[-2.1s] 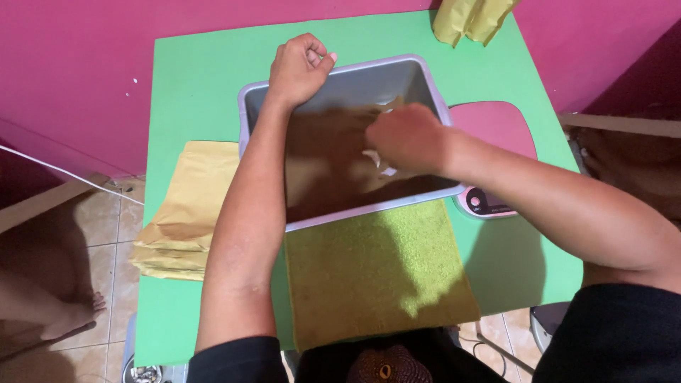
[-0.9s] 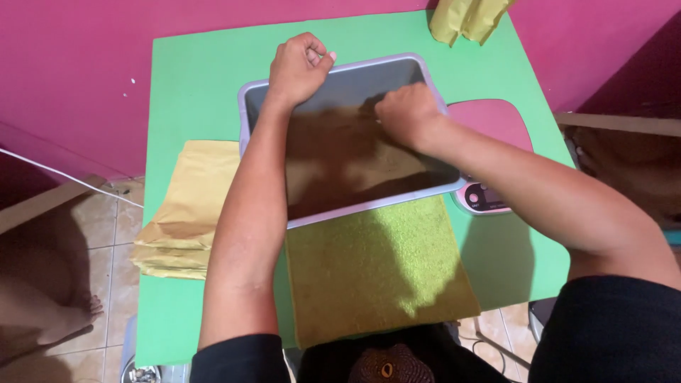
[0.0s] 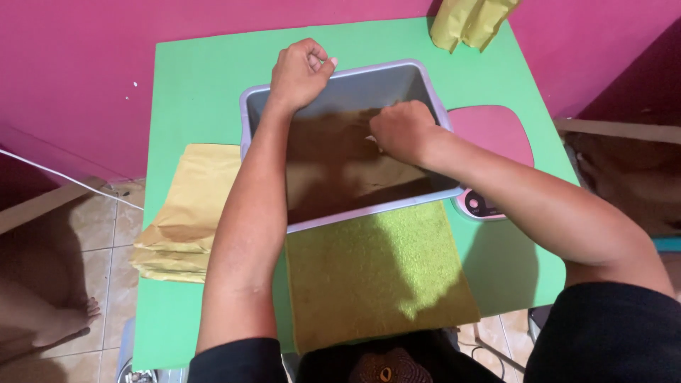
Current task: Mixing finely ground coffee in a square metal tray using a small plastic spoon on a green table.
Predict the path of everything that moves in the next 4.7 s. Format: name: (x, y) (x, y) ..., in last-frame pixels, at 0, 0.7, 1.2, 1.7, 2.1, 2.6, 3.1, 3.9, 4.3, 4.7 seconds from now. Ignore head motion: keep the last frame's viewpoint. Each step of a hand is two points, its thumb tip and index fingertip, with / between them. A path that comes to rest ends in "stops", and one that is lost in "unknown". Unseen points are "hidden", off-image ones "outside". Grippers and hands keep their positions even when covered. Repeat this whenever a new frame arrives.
small white plastic spoon: (375, 140) (370, 140) (376, 121) (362, 137) (354, 135) (339, 128) (328, 128) (342, 146) (326, 147) (330, 148)
right hand: (375, 141)/(391, 140) (388, 123)/(400, 142) (382, 118)/(387, 122) (372, 135)/(370, 143) (365, 123)/(367, 129) (350, 124)/(348, 132) (355, 118)/(336, 130) (343, 147)/(333, 155) (335, 142)/(319, 155) (340, 143)/(326, 155)

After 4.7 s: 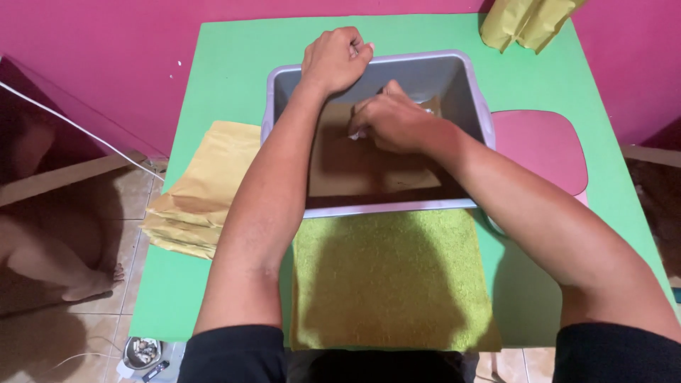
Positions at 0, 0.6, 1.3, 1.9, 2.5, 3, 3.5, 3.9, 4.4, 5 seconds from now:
small white plastic spoon: (359, 132) (357, 120) (363, 105) (353, 126) (343, 135) (351, 127) (340, 119) (347, 114) (354, 103) (357, 96)
right hand: (370, 127)/(353, 138) (373, 110)/(356, 123) (378, 107)/(378, 114) (366, 121)/(351, 131) (360, 123)/(342, 137) (366, 116)/(351, 127) (355, 115)/(340, 122) (366, 110)/(359, 123) (369, 105)/(366, 110) (375, 101)/(369, 105)

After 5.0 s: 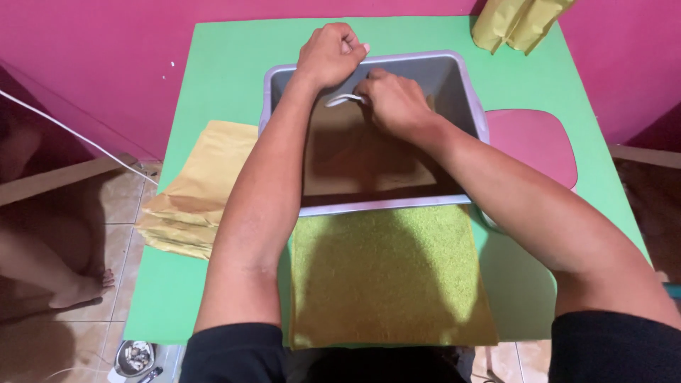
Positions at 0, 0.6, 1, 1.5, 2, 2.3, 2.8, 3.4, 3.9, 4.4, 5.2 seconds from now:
small white plastic spoon: (353, 98) (353, 121) (351, 113) (353, 126) (359, 121) (360, 112) (345, 161) (352, 159) (358, 144) (355, 117) (329, 137)
right hand: (372, 103)/(365, 107) (382, 122)/(373, 131) (368, 110)/(365, 124) (384, 125)/(376, 136) (380, 125)/(376, 129) (376, 111)/(376, 115) (360, 152)/(349, 164) (360, 160)/(356, 162) (360, 143)/(357, 149) (367, 118)/(368, 117) (366, 127)/(352, 139)

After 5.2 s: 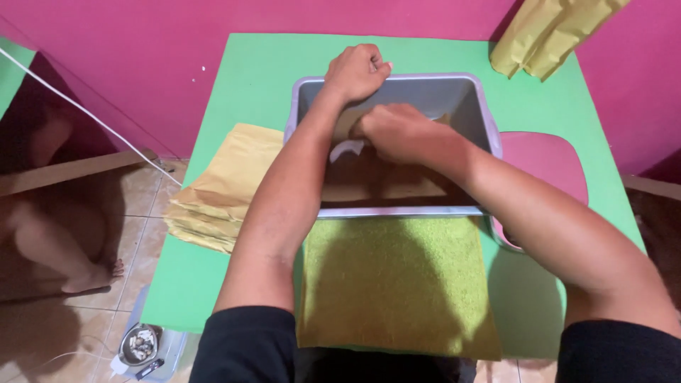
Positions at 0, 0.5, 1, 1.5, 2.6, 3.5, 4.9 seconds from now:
small white plastic spoon: (351, 146) (348, 145) (346, 145) (342, 105) (340, 153) (349, 131) (378, 129)
left hand: (388, 65)/(378, 73) (391, 63)/(382, 70) (374, 43)/(376, 42) (376, 45)/(377, 41) (364, 54)/(372, 45) (371, 49)/(374, 43) (372, 51)/(375, 47)
right hand: (387, 139)/(373, 149) (358, 129)/(354, 133) (351, 141)/(355, 139) (361, 112)/(359, 113) (364, 142)/(338, 155) (371, 129)/(372, 133) (394, 128)/(386, 125)

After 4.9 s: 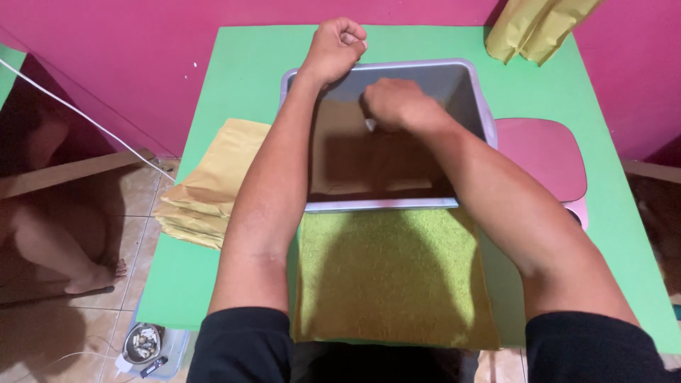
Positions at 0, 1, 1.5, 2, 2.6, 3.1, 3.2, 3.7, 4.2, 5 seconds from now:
small white plastic spoon: (370, 124) (412, 133) stops
left hand: (361, 45)/(364, 40) (364, 51)/(369, 47) (372, 54)/(371, 54) (371, 54)/(369, 55) (362, 41)/(369, 53) (354, 31)/(356, 47) (355, 31)/(354, 47) outside/(347, 49) (359, 2)/(360, 15) (405, 53)/outside
right hand: (385, 124)/(378, 121) (379, 53)/(403, 44) (391, 51)/(413, 36) (379, 37)/(397, 39) outside outside outside outside outside outside

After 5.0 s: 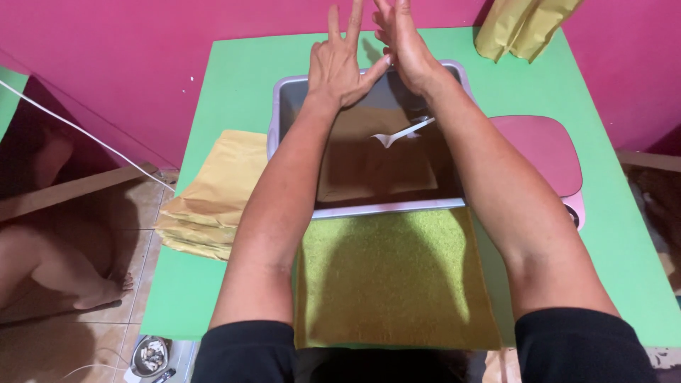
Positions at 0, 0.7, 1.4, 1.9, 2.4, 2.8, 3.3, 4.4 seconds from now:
left hand: (391, 56)/outside (370, 61)/outside (368, 54)/outside (340, 42)/(341, 9) (384, 38)/(382, 23) (389, 32)/(389, 13) (324, 106)/(326, 89) (313, 152)/(318, 137)
right hand: outside (355, 35)/outside (344, 38)/outside (310, 70)/outside (317, 41)/(344, 12) (306, 35)/outside (324, 23)/(354, 2) (320, 3)/outside

